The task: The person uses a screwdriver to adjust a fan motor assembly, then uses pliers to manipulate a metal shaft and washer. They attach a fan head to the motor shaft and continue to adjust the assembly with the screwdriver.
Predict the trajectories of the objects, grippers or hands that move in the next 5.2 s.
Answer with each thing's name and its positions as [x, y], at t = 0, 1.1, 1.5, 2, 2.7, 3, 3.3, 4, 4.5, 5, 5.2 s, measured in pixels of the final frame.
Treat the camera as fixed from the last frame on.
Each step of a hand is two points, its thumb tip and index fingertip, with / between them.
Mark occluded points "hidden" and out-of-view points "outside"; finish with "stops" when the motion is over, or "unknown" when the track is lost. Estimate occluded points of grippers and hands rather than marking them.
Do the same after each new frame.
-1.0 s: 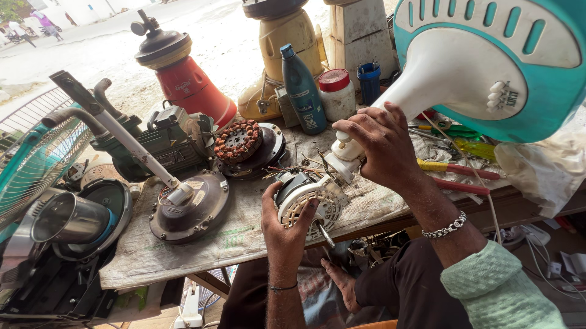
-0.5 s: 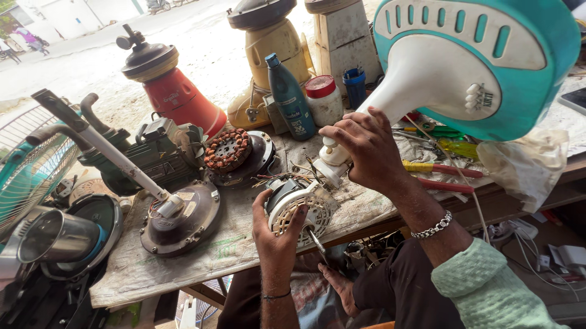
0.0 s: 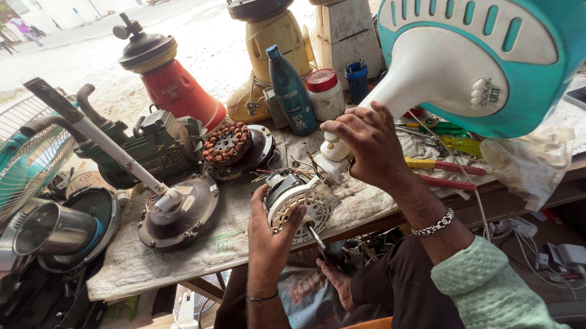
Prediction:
teal and white table fan with exposed motor: [419, 71] [418, 73] [427, 49] [439, 77] [437, 87] [445, 89] stops
yellow-handled screwdriver: [453, 143] [453, 143] [453, 143] hidden hidden hidden hidden hidden [448, 142] [426, 191] [414, 198]
left hand: [302, 208]/[269, 186] [330, 222]/[284, 190] [317, 205]/[280, 182] [282, 166]/[271, 152] [273, 164]/[267, 137] [302, 209]/[260, 148] [295, 202]/[262, 155] [311, 197]/[268, 160] stops
right hand: [346, 152]/[325, 128] [348, 144]/[325, 123] [344, 135]/[323, 120] [362, 154]/[345, 139] [379, 157]/[361, 149] [371, 155]/[353, 133] [379, 161]/[349, 140] [456, 167]/[458, 160] [461, 144]/[459, 138] [423, 201]/[457, 189] [412, 214]/[449, 214]

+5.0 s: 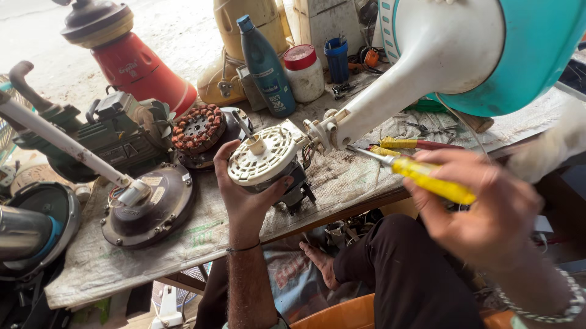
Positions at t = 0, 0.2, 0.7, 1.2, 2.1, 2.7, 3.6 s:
yellow-handled screwdriver: [410, 170] [397, 180] [394, 170] [387, 175] [390, 178] [389, 181] [393, 177]
right hand: [402, 181]/[437, 167] [393, 194]/[430, 193] [390, 183]/[431, 180] [381, 194]/[410, 194] [391, 206]/[418, 203] [388, 207]/[407, 211] [397, 197]/[427, 200]

